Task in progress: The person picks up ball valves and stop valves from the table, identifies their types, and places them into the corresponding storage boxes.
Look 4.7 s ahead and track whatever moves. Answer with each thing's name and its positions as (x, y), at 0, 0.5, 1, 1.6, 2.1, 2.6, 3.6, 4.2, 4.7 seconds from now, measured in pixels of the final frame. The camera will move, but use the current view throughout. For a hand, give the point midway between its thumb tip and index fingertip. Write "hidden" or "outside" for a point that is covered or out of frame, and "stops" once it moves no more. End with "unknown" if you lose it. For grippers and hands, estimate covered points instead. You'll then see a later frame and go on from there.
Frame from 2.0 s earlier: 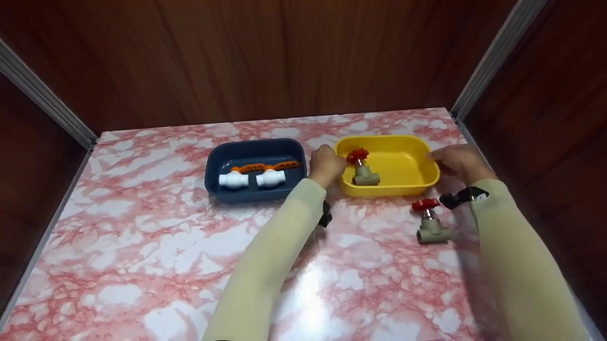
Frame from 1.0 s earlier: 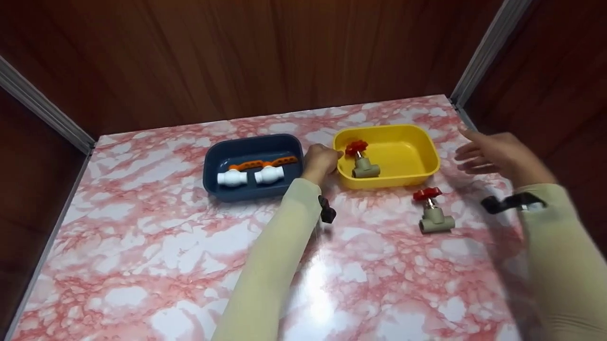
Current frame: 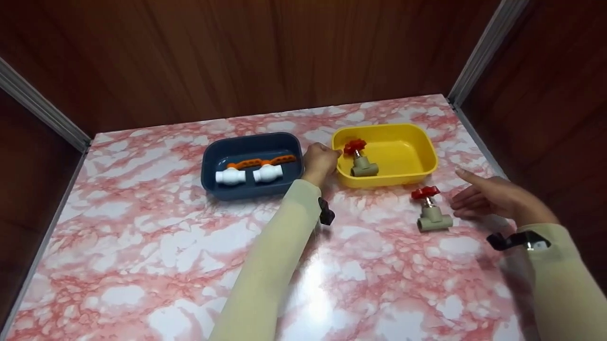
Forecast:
beige stop valve with red handwheel: (432, 212) (432, 212) (432, 213) (433, 212) (433, 211) (434, 210) (439, 205) (447, 198) (452, 192)
right hand: (455, 184) (441, 196) (431, 210) (434, 210) (435, 207) (433, 206) (436, 203) (444, 196) (451, 189)

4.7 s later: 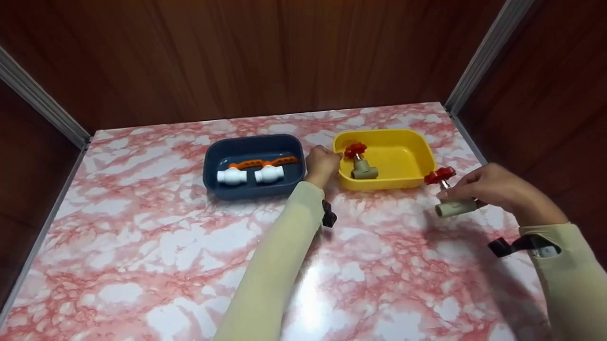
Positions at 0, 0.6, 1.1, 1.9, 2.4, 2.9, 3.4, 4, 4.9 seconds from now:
beige stop valve with red handwheel: (450, 196) (453, 190) (461, 180) (467, 166) (475, 156) (478, 148) (482, 137) (468, 134) (452, 132)
right hand: (449, 193) (453, 186) (461, 179) (467, 163) (474, 154) (479, 143) (482, 135) (468, 134) (453, 130)

